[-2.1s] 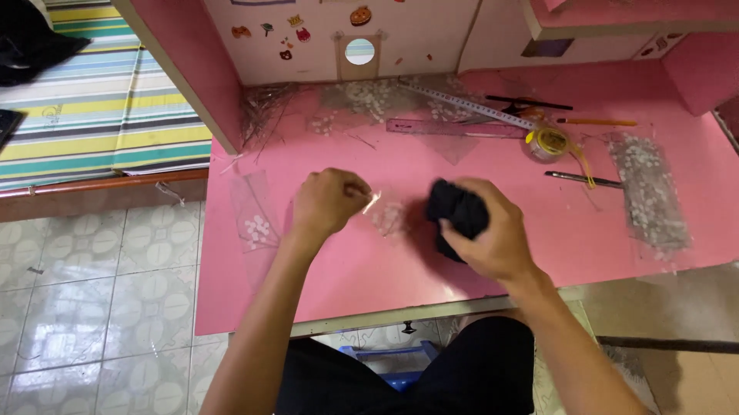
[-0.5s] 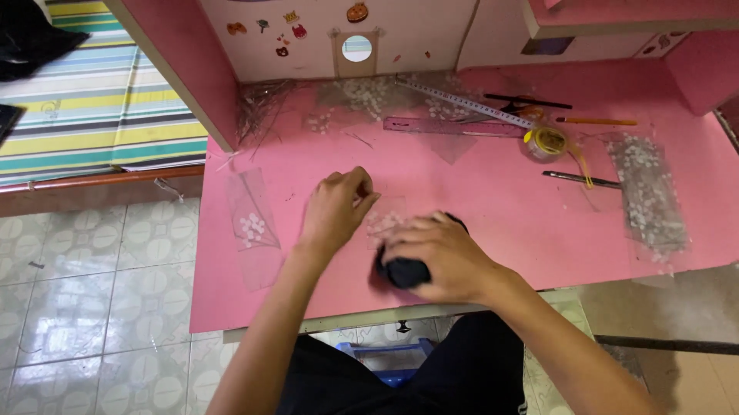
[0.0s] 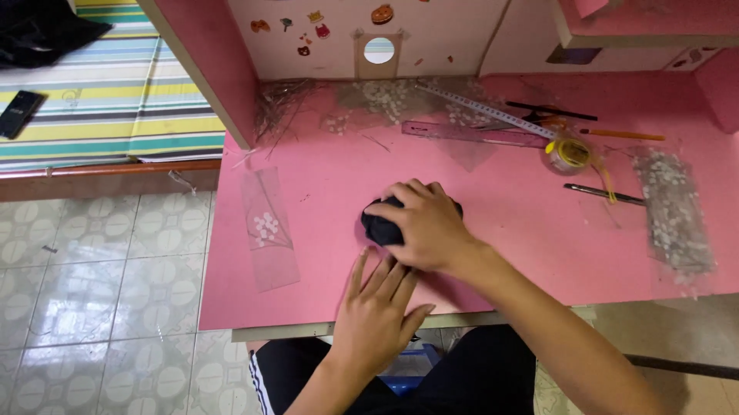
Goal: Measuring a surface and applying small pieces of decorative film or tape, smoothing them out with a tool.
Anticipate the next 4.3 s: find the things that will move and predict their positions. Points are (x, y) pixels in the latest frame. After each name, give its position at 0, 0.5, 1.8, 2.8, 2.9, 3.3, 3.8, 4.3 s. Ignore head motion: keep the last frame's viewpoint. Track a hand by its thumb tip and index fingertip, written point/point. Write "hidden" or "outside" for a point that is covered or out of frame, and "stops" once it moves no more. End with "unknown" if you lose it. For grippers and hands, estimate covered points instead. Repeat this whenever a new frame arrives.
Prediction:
black bundled cloth: (398, 221) (394, 167) (455, 267) (485, 235) (495, 221) (424, 199) (407, 215) (416, 224)
clear floral film strip: (401, 246) (403, 263) (270, 228) stops
clear floral film strip: hidden hidden hidden (421, 175) (407, 196) (401, 193) (394, 189) (405, 192)
left hand: (433, 302)/(416, 264) (416, 325)/(410, 289) (272, 200)/(274, 191) (405, 171)/(406, 160) (390, 179)/(393, 179) (381, 176)/(393, 168) (391, 181)/(386, 163) (397, 184)/(392, 166)
right hand: (390, 237)/(372, 205) (376, 180)/(366, 146) (444, 291)/(437, 251) (469, 239)/(476, 210) (481, 217)/(491, 190) (407, 213)/(406, 179) (393, 241)/(378, 214) (405, 255)/(386, 222)

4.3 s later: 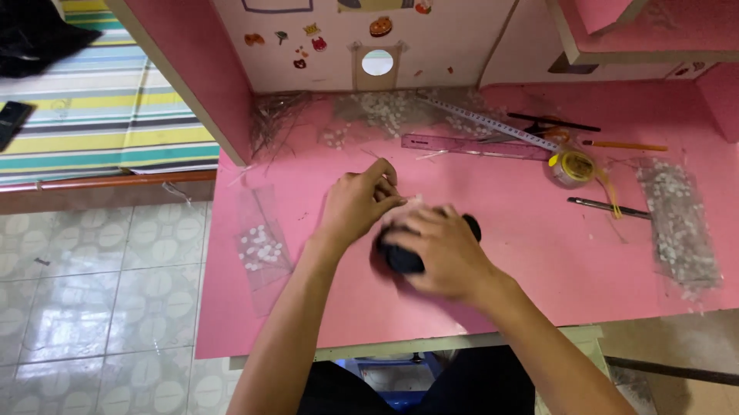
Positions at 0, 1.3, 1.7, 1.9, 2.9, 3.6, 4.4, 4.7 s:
black bundled cloth: (416, 244) (385, 186) (373, 204) (367, 185) (455, 196) (429, 219) (433, 240) (405, 252)
clear floral film strip: (404, 211) (396, 253) (395, 260) (397, 254) (400, 243) (336, 228) (391, 225) (389, 219)
left hand: (396, 203)/(391, 184) (434, 326)/(411, 274) (433, 330)/(413, 279) (434, 330)/(412, 279) (410, 279)/(410, 254) (296, 244)/(301, 214) (377, 209)/(380, 203) (380, 211)/(370, 196)
right hand: (405, 277)/(385, 243) (358, 192)/(359, 163) (330, 195)/(351, 177) (328, 171)/(350, 157) (440, 179)/(452, 167) (409, 209)/(421, 184) (421, 244)/(426, 202) (391, 273)/(381, 242)

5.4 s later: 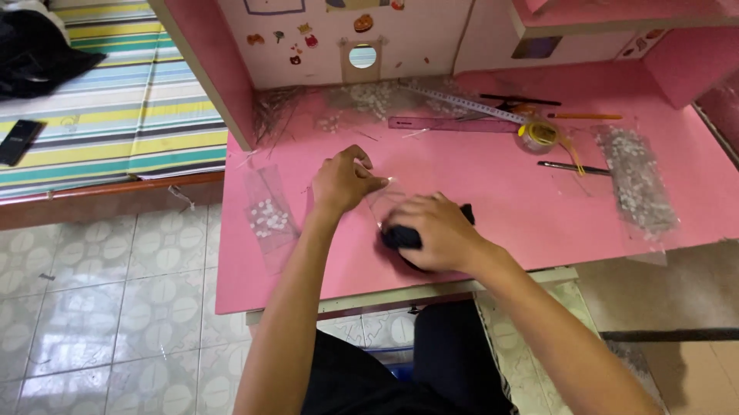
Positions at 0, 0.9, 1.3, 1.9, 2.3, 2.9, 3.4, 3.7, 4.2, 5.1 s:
black bundled cloth: (416, 235) (456, 213) (409, 192) (402, 181) (404, 165) (449, 213) (459, 207) (488, 208) (492, 204) (471, 217)
clear floral film strip: (387, 205) (406, 198) (408, 207) (411, 223) (403, 209) (271, 214) stops
clear floral film strip: hidden hidden hidden hidden hidden hidden hidden hidden (633, 185) (446, 172)
left hand: (380, 183)/(368, 170) (401, 208)/(393, 194) (427, 253)/(403, 231) (425, 257)/(409, 223) (426, 276)/(409, 231) (272, 237)/(277, 227) (389, 196)/(386, 184) (480, 221)/(470, 183) (484, 216)/(472, 181) (391, 175)/(388, 156)
right hand: (399, 250)/(387, 228) (454, 212)/(446, 186) (385, 206)/(379, 185) (369, 183)/(372, 163) (375, 160)/(382, 144) (428, 218)/(427, 191) (435, 213)/(443, 180) (620, 182)/(631, 167) (636, 189)/(644, 185) (503, 152)/(475, 158)

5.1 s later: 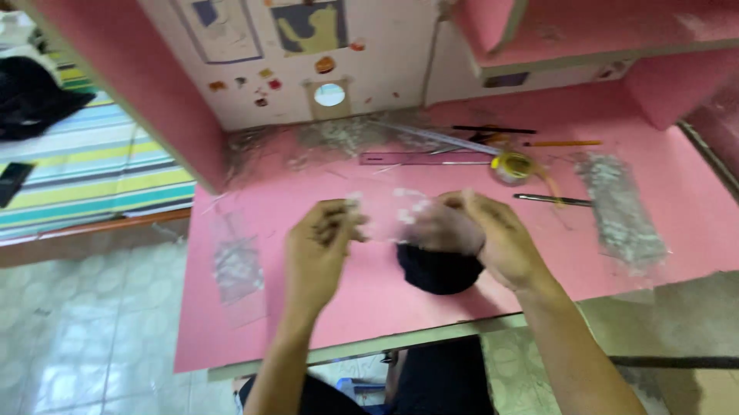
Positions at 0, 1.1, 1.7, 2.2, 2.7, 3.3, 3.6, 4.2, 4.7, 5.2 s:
black bundled cloth: (439, 263) (342, 238) (360, 221) (385, 326) (360, 271) (335, 194) (343, 256) (330, 196) (333, 217) (335, 224)
clear floral film strip: (410, 217) (360, 207) (375, 268) (369, 249) (360, 232) (356, 270) (369, 306) (350, 280) (352, 288) (346, 317)
left hand: (352, 222)/(350, 202) (341, 207)/(335, 196) (334, 205)/(334, 196) (364, 202)/(339, 192) (399, 344)/(369, 312) (388, 349)/(372, 303) (383, 347)/(370, 306) (365, 344)/(365, 337) (362, 343)/(364, 341) (333, 371)/(348, 379)
right hand: (468, 195)/(442, 200) (344, 270)/(340, 234) (367, 250)/(356, 211) (394, 343)/(376, 301) (351, 289)/(347, 249) (318, 198)/(315, 172) (310, 279)/(322, 237) (306, 202)/(311, 176) (311, 224)/(314, 198) (314, 234)/(315, 209)

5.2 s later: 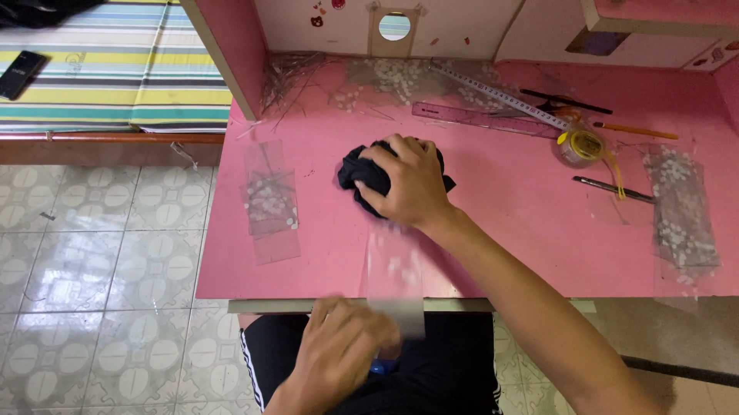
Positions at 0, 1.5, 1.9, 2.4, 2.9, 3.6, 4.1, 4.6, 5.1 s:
black bundled cloth: (383, 176) (479, 201) (371, 186) (544, 208) (416, 201) (421, 224) (532, 223) (417, 189) (402, 220)
clear floral film strip: (395, 277) (374, 127) (400, 99) (411, 205) (420, 171) (416, 178) (435, 207) (430, 251) (415, 247)
left hand: (379, 330)/(389, 340) (302, 77)/(301, 80) (344, 61)/(347, 53) (391, 154)/(391, 145) (413, 152)/(410, 142) (415, 153)/(408, 142) (434, 220)/(425, 203) (436, 317)/(437, 266) (427, 315)/(432, 280)
right hand: (357, 184)/(362, 157) (454, 212)/(456, 189) (364, 205)/(351, 178) (521, 203)/(535, 173) (405, 224)/(401, 198) (405, 260)/(397, 224) (509, 211)/(519, 188) (394, 193)/(401, 167) (390, 229)/(394, 198)

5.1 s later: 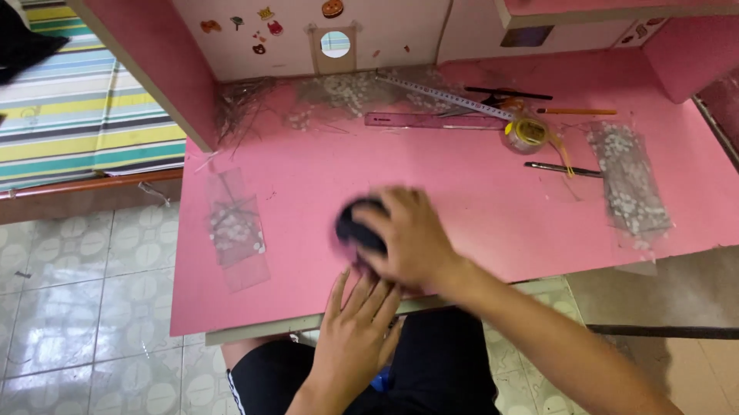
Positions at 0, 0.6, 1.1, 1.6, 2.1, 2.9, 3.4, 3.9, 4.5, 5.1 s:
black bundled cloth: (367, 228) (431, 167) (454, 180) (454, 179) (456, 178) (455, 178) (463, 173) (467, 169) (357, 158) (394, 252)
clear floral film strip: (382, 252) (363, 249) (339, 255) (307, 186) (188, 111) (243, 225) (337, 219) (357, 220) (362, 231) (359, 210)
left hand: (402, 316)/(402, 282) (374, 322)/(382, 294) (358, 308)/(367, 297) (245, 152)/(255, 158) (153, 26)/(151, 28) (218, 184)/(219, 179) (310, 175)/(312, 165) (372, 276)/(362, 247) (391, 317)/(377, 276) (345, 201)/(339, 186)
right hand: (356, 239)/(356, 208) (414, 168)/(423, 143) (439, 180)/(451, 153) (441, 181)/(454, 153) (443, 180)/(453, 151) (443, 179)/(453, 150) (449, 171)/(464, 143) (459, 166)/(466, 142) (344, 171)/(331, 150) (377, 298)/(362, 274)

